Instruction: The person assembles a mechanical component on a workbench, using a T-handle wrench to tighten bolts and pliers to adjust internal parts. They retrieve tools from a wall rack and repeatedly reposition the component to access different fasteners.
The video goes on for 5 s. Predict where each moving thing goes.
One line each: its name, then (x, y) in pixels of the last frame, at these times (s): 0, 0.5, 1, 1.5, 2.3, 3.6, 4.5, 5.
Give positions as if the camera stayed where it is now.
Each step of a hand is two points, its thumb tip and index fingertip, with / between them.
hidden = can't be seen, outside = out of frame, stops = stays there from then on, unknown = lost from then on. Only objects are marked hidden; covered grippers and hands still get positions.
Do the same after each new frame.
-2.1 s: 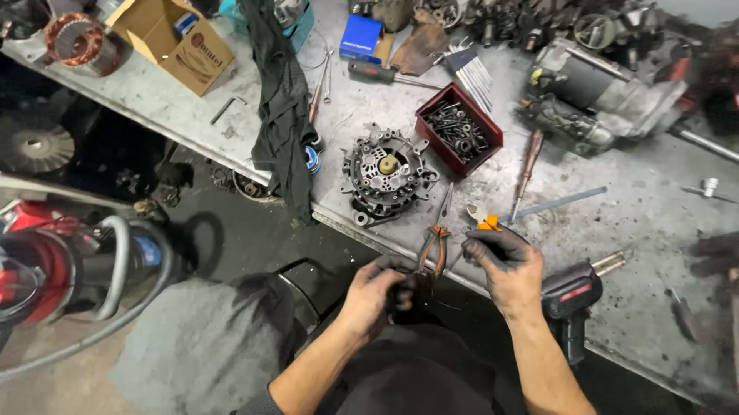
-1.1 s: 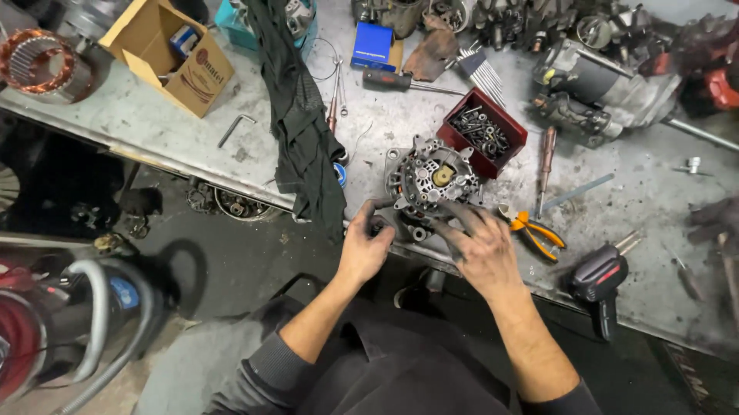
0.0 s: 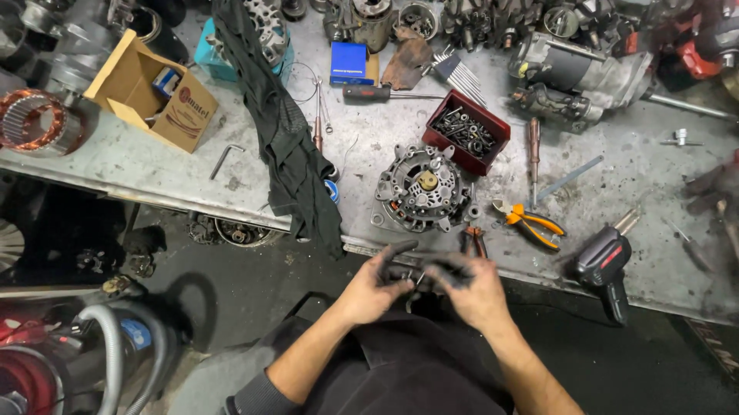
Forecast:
left hand: (411, 286)/(415, 241) (376, 238)/(370, 198) (377, 240)/(378, 207) (393, 255)/(387, 217) (375, 240)/(380, 213) (383, 256)/(390, 227) (365, 222)/(358, 210) (387, 233)/(386, 219)
right hand: (427, 271)/(429, 258) (427, 235)/(429, 224) (450, 237)/(440, 214) (449, 245)/(462, 227) (438, 231)/(443, 219) (431, 248)/(442, 215) (449, 240)/(447, 211) (453, 248)/(454, 203)

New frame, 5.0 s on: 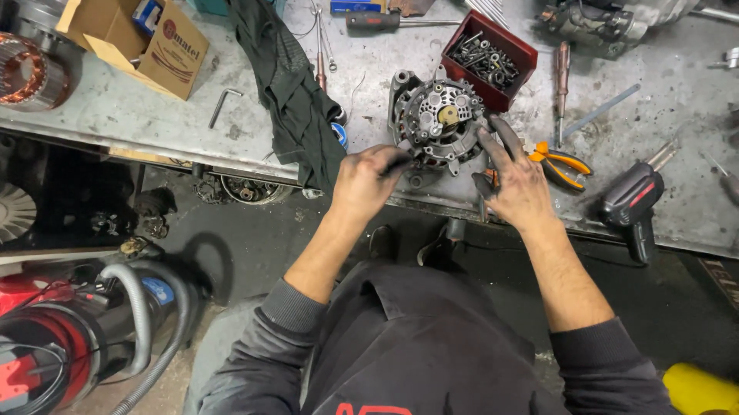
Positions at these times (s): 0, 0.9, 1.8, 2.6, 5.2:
round metal alternator: (439, 124) (465, 79) (478, 61) outside outside
left hand: (406, 167)/(404, 151) (417, 162)/(415, 141) (407, 178)/(418, 151) (426, 157)/(420, 136) outside
right hand: (477, 182)/(480, 130) (469, 183)/(477, 127) (464, 183)/(485, 126) (472, 183)/(497, 126) unknown

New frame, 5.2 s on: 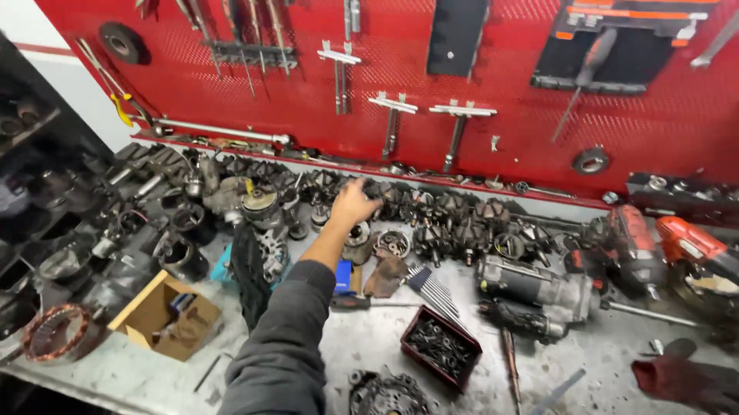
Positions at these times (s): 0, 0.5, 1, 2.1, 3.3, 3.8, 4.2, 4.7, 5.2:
silver T-handle socket wrench: (339, 76) (339, 76) (352, 122) (443, 305) (428, 283) (420, 279) (421, 286) (420, 296) (418, 285)
left hand: (382, 205)/(367, 179) (374, 140)/(345, 122) (351, 138)/(350, 128) (416, 269)/(429, 254) (428, 273)/(425, 256) (430, 274)/(427, 258) (439, 275)/(424, 252) (438, 276)/(430, 258) (435, 267)/(427, 250)

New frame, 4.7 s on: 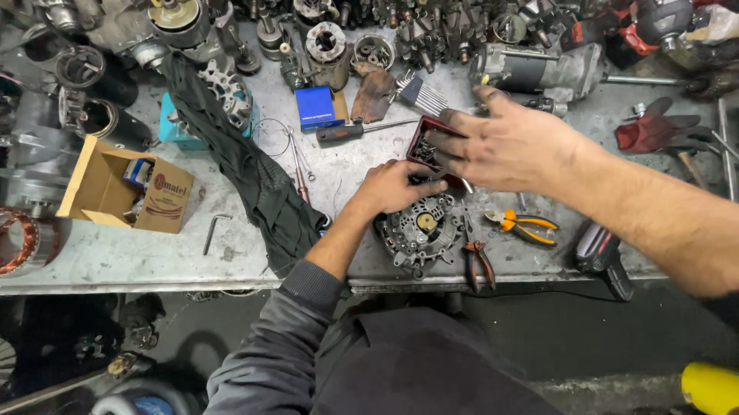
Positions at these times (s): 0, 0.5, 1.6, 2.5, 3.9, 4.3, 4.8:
silver T-handle socket wrench: (455, 173) (448, 159) (490, 217) (493, 230) (491, 234) (483, 245) (488, 241)
left hand: (446, 193)/(435, 178) (443, 183)/(431, 169) (468, 235)/(472, 206) (402, 190)/(399, 185) (409, 168)/(407, 168) stops
right hand: (473, 165)/(445, 152) (460, 142)/(482, 139) (527, 223)/(497, 202) (481, 236)/(489, 223) (466, 246)/(473, 229) (469, 259)/(471, 236) (470, 254)/(473, 238)

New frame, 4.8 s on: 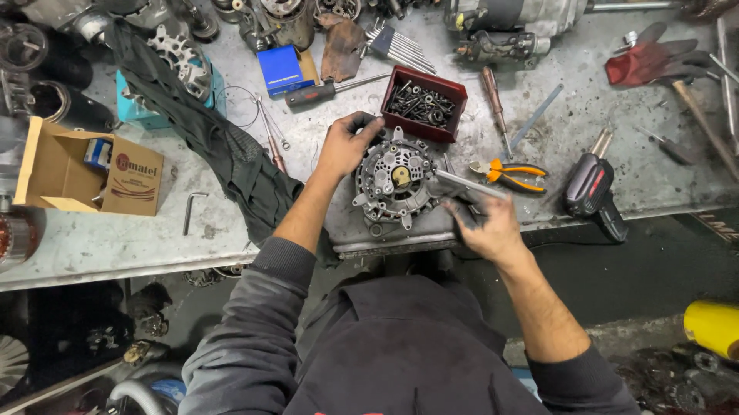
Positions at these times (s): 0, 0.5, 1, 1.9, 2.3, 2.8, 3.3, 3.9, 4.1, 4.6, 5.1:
round metal alternator: (395, 181) (395, 181) (396, 181) (399, 176) (373, 171) stops
silver T-handle socket wrench: (461, 188) (459, 192) (463, 191) (471, 177) (458, 191) (446, 194) (449, 191) (452, 178) (451, 189) stops
left hand: (380, 123)/(377, 128) (377, 124)/(377, 128) (375, 125)/(376, 129) (377, 121)/(377, 123) (441, 207)/(442, 175) (435, 211)/(443, 187) (439, 217)/(442, 189) (446, 208)/(447, 188) (441, 211)/(441, 189) (446, 204)/(444, 183) (448, 200)/(444, 181)
right hand: (443, 204)/(446, 186) (447, 211)/(449, 185) (441, 201)/(439, 187) (448, 199)/(467, 164) (453, 208)/(459, 194) (474, 199)/(456, 163) (473, 195)/(459, 160) (466, 192)/(455, 156) (462, 203)/(437, 177) (471, 186)/(447, 171) (468, 182)/(432, 162)

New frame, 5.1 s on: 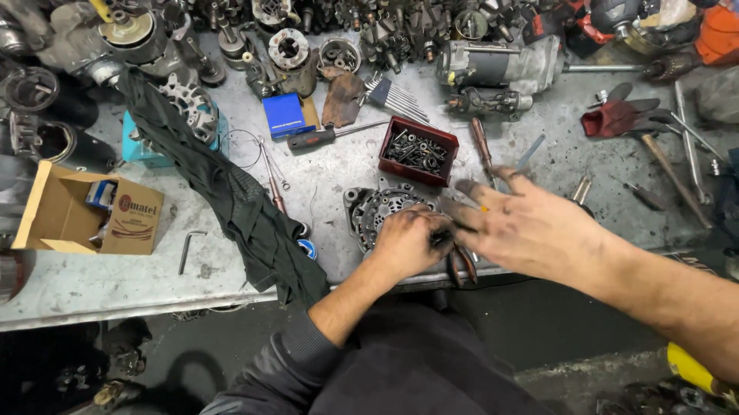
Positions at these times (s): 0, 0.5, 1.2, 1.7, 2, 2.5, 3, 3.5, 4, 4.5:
silver T-handle socket wrench: (460, 236) (464, 230) (463, 221) (459, 234) (465, 225) (463, 226) (460, 216) (466, 237) (441, 206) (366, 214)
left hand: (452, 244)/(447, 226) (455, 242)/(451, 219) (459, 241)/(450, 216) (454, 241)/(446, 218) (453, 237)/(451, 219) (457, 236)/(453, 217) (454, 243)/(449, 221) (456, 244)/(453, 225) (432, 223)/(428, 207) (369, 217)/(363, 204)
right hand: (479, 235)/(448, 217) (487, 230)/(452, 207) (491, 218)/(464, 158) (487, 226)/(451, 189) (496, 226)/(443, 187) (486, 224)/(459, 167) (471, 225)/(478, 188) (489, 236)/(473, 222) (487, 211)/(454, 185) (384, 201)/(368, 193)

